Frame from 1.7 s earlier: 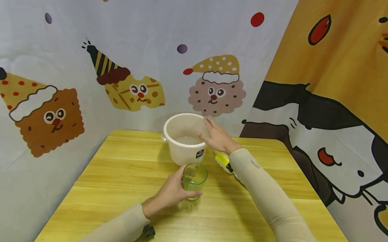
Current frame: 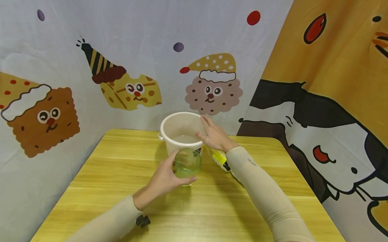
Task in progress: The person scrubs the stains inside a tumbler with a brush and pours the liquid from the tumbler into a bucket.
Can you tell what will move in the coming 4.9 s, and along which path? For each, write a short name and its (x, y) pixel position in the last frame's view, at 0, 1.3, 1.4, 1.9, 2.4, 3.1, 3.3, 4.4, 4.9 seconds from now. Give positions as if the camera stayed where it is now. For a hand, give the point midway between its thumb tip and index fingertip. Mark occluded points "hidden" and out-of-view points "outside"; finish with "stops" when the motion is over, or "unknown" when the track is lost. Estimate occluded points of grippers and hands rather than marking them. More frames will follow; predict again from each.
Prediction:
green translucent tumbler: (187, 167) (172, 142) (171, 139) (167, 128) (166, 122) (167, 114) (166, 112) (171, 112) (176, 115)
left hand: (193, 164) (178, 139) (176, 138) (171, 129) (171, 122) (169, 116) (169, 114) (176, 113) (178, 115)

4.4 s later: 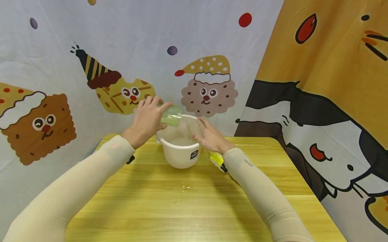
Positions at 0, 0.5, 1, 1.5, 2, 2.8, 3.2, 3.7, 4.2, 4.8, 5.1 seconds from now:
green translucent tumbler: (167, 115) (171, 118) (172, 120) (174, 121) (172, 121) (166, 121) (161, 125) (154, 132) (150, 146) (152, 159) (155, 164)
left hand: (171, 116) (174, 117) (175, 118) (175, 119) (175, 121) (170, 121) (163, 124) (157, 133) (154, 143) (156, 157) (158, 162)

